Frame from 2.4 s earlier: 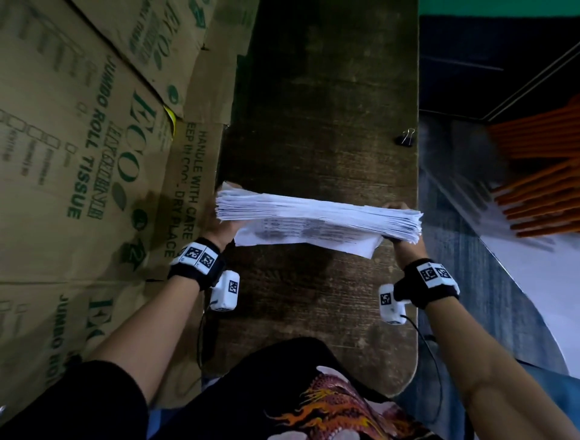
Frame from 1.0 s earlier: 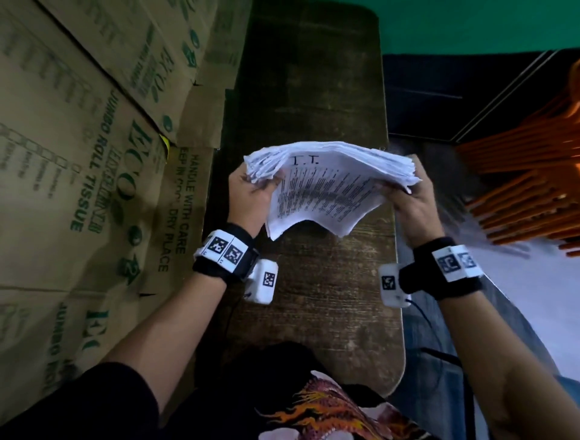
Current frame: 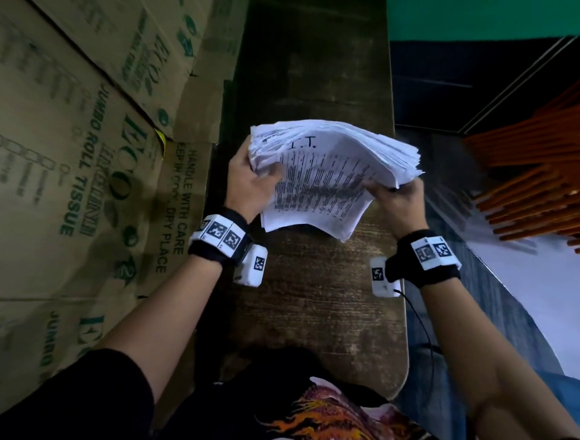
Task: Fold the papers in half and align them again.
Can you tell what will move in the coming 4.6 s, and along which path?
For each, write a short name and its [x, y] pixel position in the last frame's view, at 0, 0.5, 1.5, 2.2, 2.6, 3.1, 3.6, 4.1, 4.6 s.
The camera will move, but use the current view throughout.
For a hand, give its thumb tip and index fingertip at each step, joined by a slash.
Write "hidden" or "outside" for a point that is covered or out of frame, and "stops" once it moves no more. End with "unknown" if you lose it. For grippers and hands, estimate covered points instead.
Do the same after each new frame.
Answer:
stack of printed white papers: [328, 177] [322, 184] [331, 193] [325, 195] [324, 193] [324, 183] [323, 179] [323, 189] [318, 187]
left hand: [282, 167]/[273, 148] [277, 226]/[261, 196] [275, 236]/[265, 240] [275, 189]/[272, 160] [283, 168]/[273, 155] [288, 182]/[269, 148] [280, 170]/[269, 151] [278, 181]/[273, 173] [281, 215]/[275, 199]
right hand: [367, 183]/[372, 167] [352, 199]/[364, 173] [359, 198]/[367, 180] [369, 200]/[373, 167] [376, 190]/[371, 165] [360, 202]/[357, 176] [338, 231]/[341, 229] [347, 218]/[349, 192] [358, 176]/[370, 158]

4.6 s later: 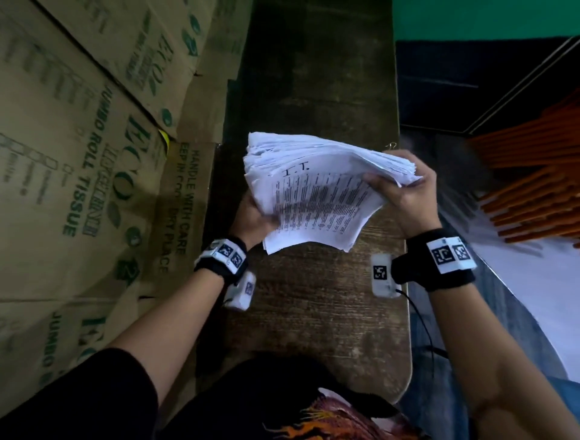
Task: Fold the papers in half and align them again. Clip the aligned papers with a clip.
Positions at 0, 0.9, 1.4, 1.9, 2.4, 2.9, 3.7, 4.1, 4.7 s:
stack of printed white papers: [323, 189] [325, 190] [320, 204] [307, 256] stops
black binder clip: [391, 146] [391, 146] [391, 146] [391, 146] [391, 146] [391, 146] [384, 149] [362, 175] [348, 176]
left hand: [284, 216]/[279, 201] [279, 196]/[264, 157] [284, 188]/[270, 165] [273, 227]/[260, 224] [270, 205]/[268, 189] [276, 204]/[275, 192] [274, 218]/[273, 192] [274, 216]/[269, 186] [272, 214]/[275, 188]
right hand: [363, 178]/[376, 160] [381, 201]/[379, 162] [358, 206]/[362, 187] [330, 231]/[343, 226] [329, 202]/[337, 186] [324, 197]/[322, 187] [385, 152]/[393, 146] [362, 171]/[371, 174] [349, 178]/[359, 180]

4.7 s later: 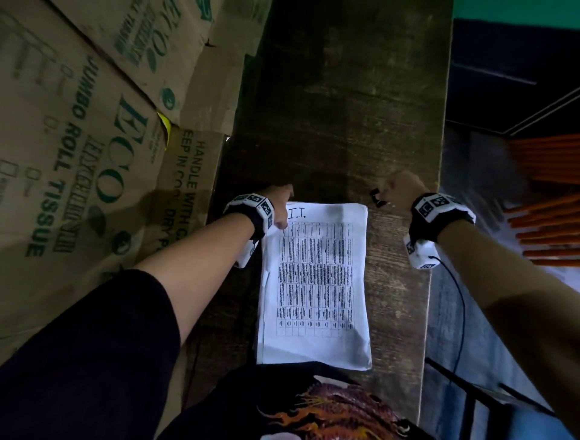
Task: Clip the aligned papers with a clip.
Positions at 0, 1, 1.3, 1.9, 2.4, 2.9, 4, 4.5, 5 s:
stack of printed white papers: [316, 283] [316, 284] [315, 285] [316, 288] [317, 286] [318, 280] [359, 215] [380, 200] [393, 169]
black binder clip: [378, 197] [322, 192] [320, 196] [324, 210] [323, 206] [328, 207] [374, 134] [390, 136] [407, 111]
left hand: [282, 230]/[288, 197] [294, 220]/[301, 207] [296, 223]/[303, 207] [298, 227]/[308, 210] [296, 222]/[290, 209] [292, 212]/[292, 211] [337, 218]/[319, 207] [337, 231]/[332, 191] [351, 205]/[353, 174]
right hand: [377, 196]/[389, 201] [324, 199]/[333, 187] [324, 200]/[329, 194] [323, 213]/[331, 209] [322, 205]/[318, 196] [325, 229]/[330, 196] [378, 249]/[374, 245] [394, 242]/[415, 211] [393, 224]/[410, 193]

